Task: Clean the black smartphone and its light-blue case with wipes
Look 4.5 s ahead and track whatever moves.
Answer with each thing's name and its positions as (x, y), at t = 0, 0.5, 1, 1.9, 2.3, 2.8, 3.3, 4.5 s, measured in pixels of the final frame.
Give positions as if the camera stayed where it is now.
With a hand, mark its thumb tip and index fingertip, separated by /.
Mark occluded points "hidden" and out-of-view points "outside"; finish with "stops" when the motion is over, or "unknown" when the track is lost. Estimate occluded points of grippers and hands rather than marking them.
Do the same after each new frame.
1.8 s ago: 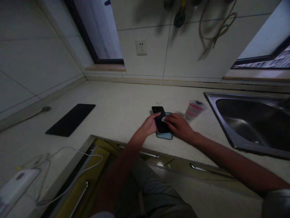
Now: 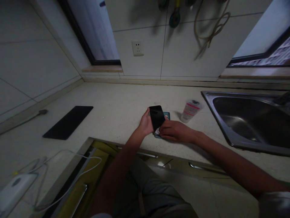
black smartphone with white back: (158, 119) (158, 119) (159, 119) (162, 124) (161, 121) (161, 123) (160, 120) (156, 117)
white wipe: (158, 130) (154, 131) (161, 125) hidden hidden (157, 106) (163, 108) (157, 129)
right hand: (161, 136)/(159, 137) (159, 135)/(155, 137) (163, 129)/(163, 130) (153, 113)/(148, 112) (158, 108)/(156, 107) (156, 116)/(151, 117) (165, 112)/(161, 109) (162, 135)/(158, 135)

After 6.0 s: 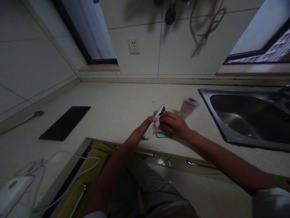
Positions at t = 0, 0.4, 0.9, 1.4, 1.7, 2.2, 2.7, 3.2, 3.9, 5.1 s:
black smartphone with white back: (154, 122) (152, 122) (154, 128) (150, 122) (150, 122) (151, 122) (151, 121) (151, 119) (161, 116) (164, 119)
light-blue phone case: (161, 133) (161, 133) (161, 133) (161, 133) (161, 133) (161, 133) (161, 133) (161, 133) (161, 133) (156, 130)
white wipe: (158, 121) (157, 120) (160, 115) (155, 124) (165, 111) (179, 119) (193, 128) (201, 126) stops
left hand: (156, 119)/(163, 114) (152, 116)/(160, 116) (155, 120)/(167, 120) (147, 114)/(159, 108) (148, 115)/(160, 106) (150, 114)/(162, 108) (149, 111)/(159, 107) (139, 107)/(156, 108) (144, 105)/(151, 103) (154, 118)/(149, 108)
right hand: (162, 123)/(158, 123) (162, 120)/(158, 120) (164, 114)/(160, 114) (158, 124)/(156, 124) (171, 112)/(169, 112) (197, 120)/(196, 121) (191, 123)/(188, 122) (156, 141)/(151, 122) (164, 122)/(161, 115) (166, 124)/(165, 118)

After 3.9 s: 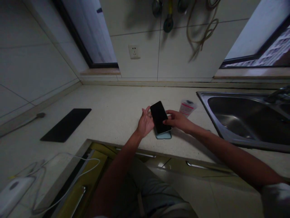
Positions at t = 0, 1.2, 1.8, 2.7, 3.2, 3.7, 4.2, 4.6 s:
black smartphone with white back: (160, 117) (164, 121) (164, 120) (162, 123) stops
light-blue phone case: (163, 134) (155, 132) (161, 130) (162, 125) stops
left hand: (144, 107)/(151, 105) (154, 120)/(149, 110) (157, 126)/(158, 118) (160, 117)/(159, 114) (159, 117)/(158, 114) (157, 116)/(158, 114) stops

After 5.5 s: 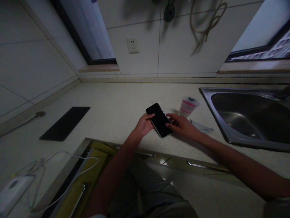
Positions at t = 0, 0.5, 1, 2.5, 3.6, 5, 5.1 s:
black smartphone with white back: (159, 120) (159, 119) (159, 120) (158, 122) (158, 122) (163, 128) (163, 128)
light-blue phone case: (159, 121) (159, 121) (159, 121) (158, 123) (158, 122) (163, 128) (163, 128)
left hand: (155, 115)/(155, 112) (156, 113)/(155, 111) (156, 113)/(155, 111) (157, 116)/(156, 111) (158, 116)/(156, 112) (165, 121)/(164, 117) (166, 122)/(164, 118)
right hand: (166, 125)/(164, 116) (166, 125)/(163, 116) (166, 126)/(164, 117) (164, 129)/(166, 126) (164, 129)/(164, 112) (165, 114)/(171, 119) (165, 114)/(171, 119)

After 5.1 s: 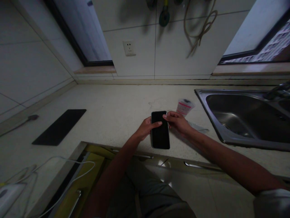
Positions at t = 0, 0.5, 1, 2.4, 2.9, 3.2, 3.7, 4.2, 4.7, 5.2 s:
black smartphone with white back: (160, 130) (160, 129) (161, 129) (160, 118) (156, 112) (158, 113) (152, 122) (147, 125) (143, 128) (143, 128)
light-blue phone case: (160, 130) (160, 129) (161, 129) (160, 118) (156, 112) (158, 113) (152, 122) (147, 125) (143, 128) (143, 128)
left hand: (163, 123)/(161, 120) (161, 123)/(160, 120) (164, 124)/(162, 121) (166, 128)/(160, 118) (162, 125)/(156, 117) (162, 124)/(156, 118) (160, 121)/(144, 108) (153, 122)/(140, 108) (150, 126)/(139, 111) (131, 127)/(131, 125)
right hand: (162, 116)/(168, 120) (164, 115)/(164, 119) (163, 119)/(170, 121) (163, 117)/(167, 120) (160, 123)/(159, 119) (160, 124)/(160, 121) (155, 132)/(158, 131) (156, 129)/(156, 128) (176, 129)/(171, 123) (179, 139)/(173, 132)

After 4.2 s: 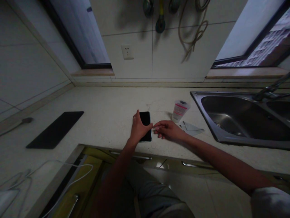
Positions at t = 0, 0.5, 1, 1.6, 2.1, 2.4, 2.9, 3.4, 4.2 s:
left hand: (151, 124)/(139, 110) (148, 127)/(137, 113) (129, 129)/(129, 126) (127, 131)/(128, 129) (143, 131)/(132, 122) (148, 130)/(136, 117) (155, 123)/(141, 113) (154, 125)/(140, 115) (152, 125)/(140, 115)
right hand: (154, 130)/(154, 129) (173, 130)/(168, 124) (177, 139)/(171, 133) (181, 136)/(173, 131) (160, 143)/(155, 132) (160, 144)/(153, 134) (157, 130)/(154, 118) (153, 133)/(155, 132) (153, 133)/(152, 135)

